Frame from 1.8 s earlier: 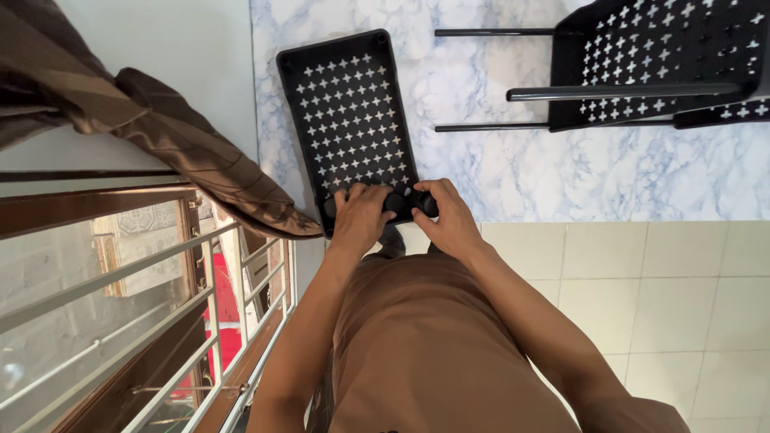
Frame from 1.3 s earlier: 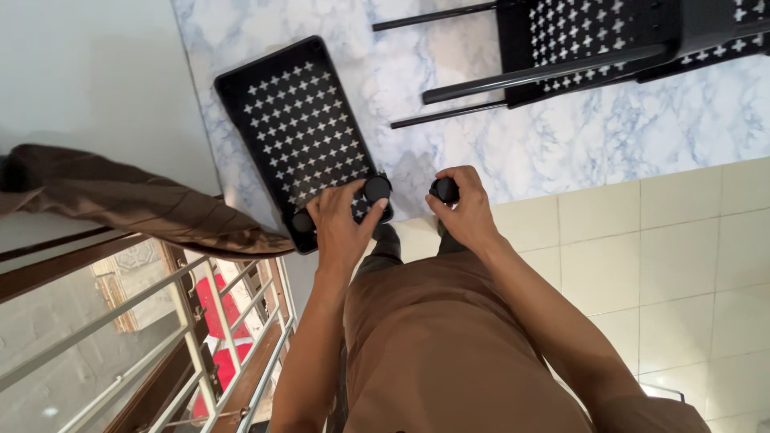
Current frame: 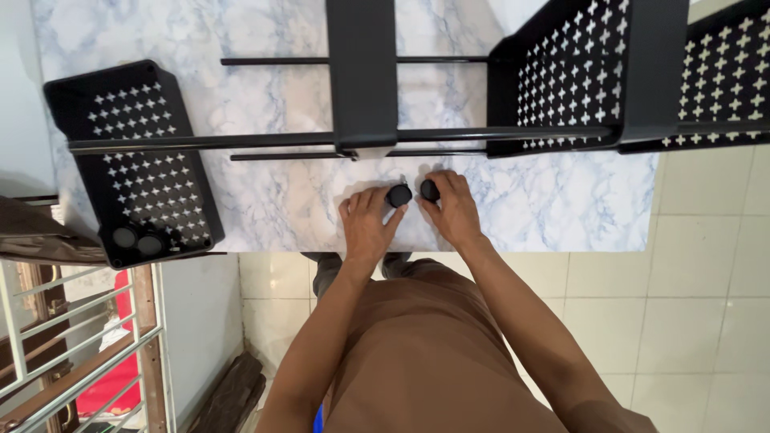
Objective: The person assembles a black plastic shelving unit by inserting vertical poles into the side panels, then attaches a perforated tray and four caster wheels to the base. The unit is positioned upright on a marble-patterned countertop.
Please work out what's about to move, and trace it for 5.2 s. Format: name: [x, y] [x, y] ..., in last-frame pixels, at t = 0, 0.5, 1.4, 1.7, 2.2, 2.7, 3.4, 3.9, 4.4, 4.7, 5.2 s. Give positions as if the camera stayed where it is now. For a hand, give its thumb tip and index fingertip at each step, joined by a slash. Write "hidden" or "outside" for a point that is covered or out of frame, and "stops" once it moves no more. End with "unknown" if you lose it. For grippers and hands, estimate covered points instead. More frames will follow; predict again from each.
black caster wheel: [124, 237] [124, 237] hidden hidden [121, 229] [267, 222] [367, 192] [376, 191] [381, 186] [389, 186] [378, 186]
black caster wheel: [149, 244] [149, 244] [142, 237] [143, 234] [207, 227] [350, 223] [422, 224] [461, 197] [461, 192] [446, 193] [444, 191]
left hand: [404, 208]/[389, 187] [340, 223]/[335, 205] [119, 250]/[110, 223] [126, 244]/[115, 217] [127, 235]/[100, 212] [269, 237]/[259, 206] [369, 210]/[365, 176] [379, 207]/[374, 174] [392, 214]/[396, 174] [405, 210]/[406, 181] [390, 208]/[390, 179]
right hand: [421, 200]/[428, 176] [395, 217]/[403, 183] [147, 252]/[148, 225] [147, 250]/[154, 223] [199, 235]/[201, 218] [340, 232]/[360, 212] [419, 237]/[425, 214] [459, 207]/[467, 183] [445, 212]/[452, 176] [426, 209]/[429, 178] [426, 210]/[429, 180]

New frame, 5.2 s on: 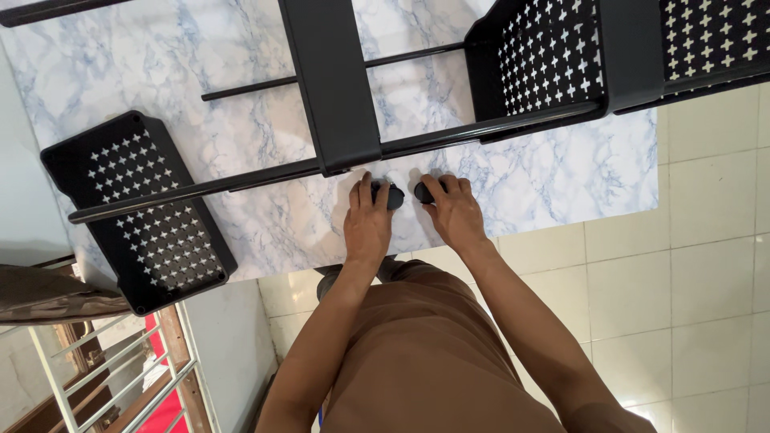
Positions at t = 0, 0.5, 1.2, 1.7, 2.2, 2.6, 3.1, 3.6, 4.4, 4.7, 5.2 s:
black caster wheel: [393, 197] [396, 203] [411, 221] [545, 207] [626, 180] [639, 143] [689, 64] outside outside outside outside
black caster wheel: [423, 192] [413, 198] [472, 217] [649, 231] outside outside outside outside outside outside outside
black caster wheel: [442, 186] hidden hidden hidden hidden hidden hidden hidden hidden hidden outside
left hand: [391, 213]/[386, 184] [397, 217]/[396, 186] [410, 235]/[415, 209] [545, 221]/[555, 196] [634, 194]/[632, 168] [652, 155]/[638, 130] [686, 124]/[664, 118] outside outside outside outside
right hand: [427, 208]/[425, 178] [417, 214]/[414, 182] [464, 228]/[477, 200] [599, 240]/[617, 213] [692, 197]/[699, 164] [730, 95]/[729, 74] [712, 57]/[683, 48] outside outside outside outside

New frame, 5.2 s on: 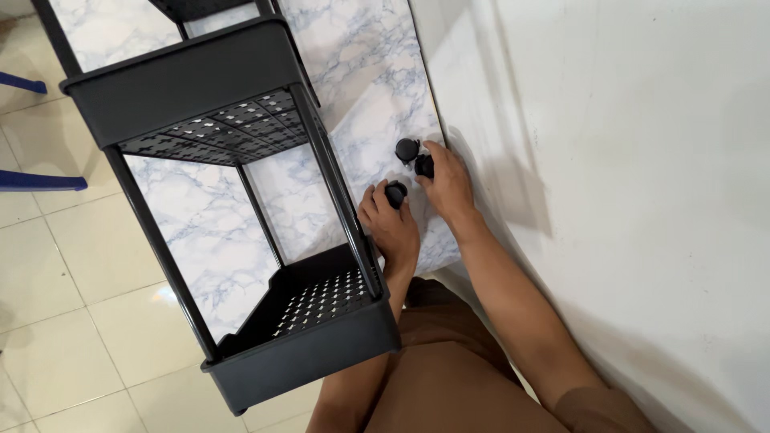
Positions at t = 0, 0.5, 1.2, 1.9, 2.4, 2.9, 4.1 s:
black caster wheel: [395, 192] [404, 188] [405, 185] [400, 174] [396, 172] [395, 165] [391, 170]
black caster wheel: hidden [389, 187] [373, 166] stops
black caster wheel: [425, 166] [427, 163] [427, 163] [413, 151] [410, 149] [407, 139] [405, 149]
left hand: [405, 202]/[385, 182] [409, 201]/[383, 178] [411, 212]/[371, 190] [408, 217]/[380, 186] [405, 203]/[381, 172] [404, 204]/[382, 171] [341, 314]/[337, 287]
right hand: [417, 176]/[425, 142] [399, 192]/[404, 173] [410, 193]/[437, 155] [408, 189]/[409, 158] [407, 190]/[401, 163] [403, 178]/[397, 152] [397, 276]/[405, 245]

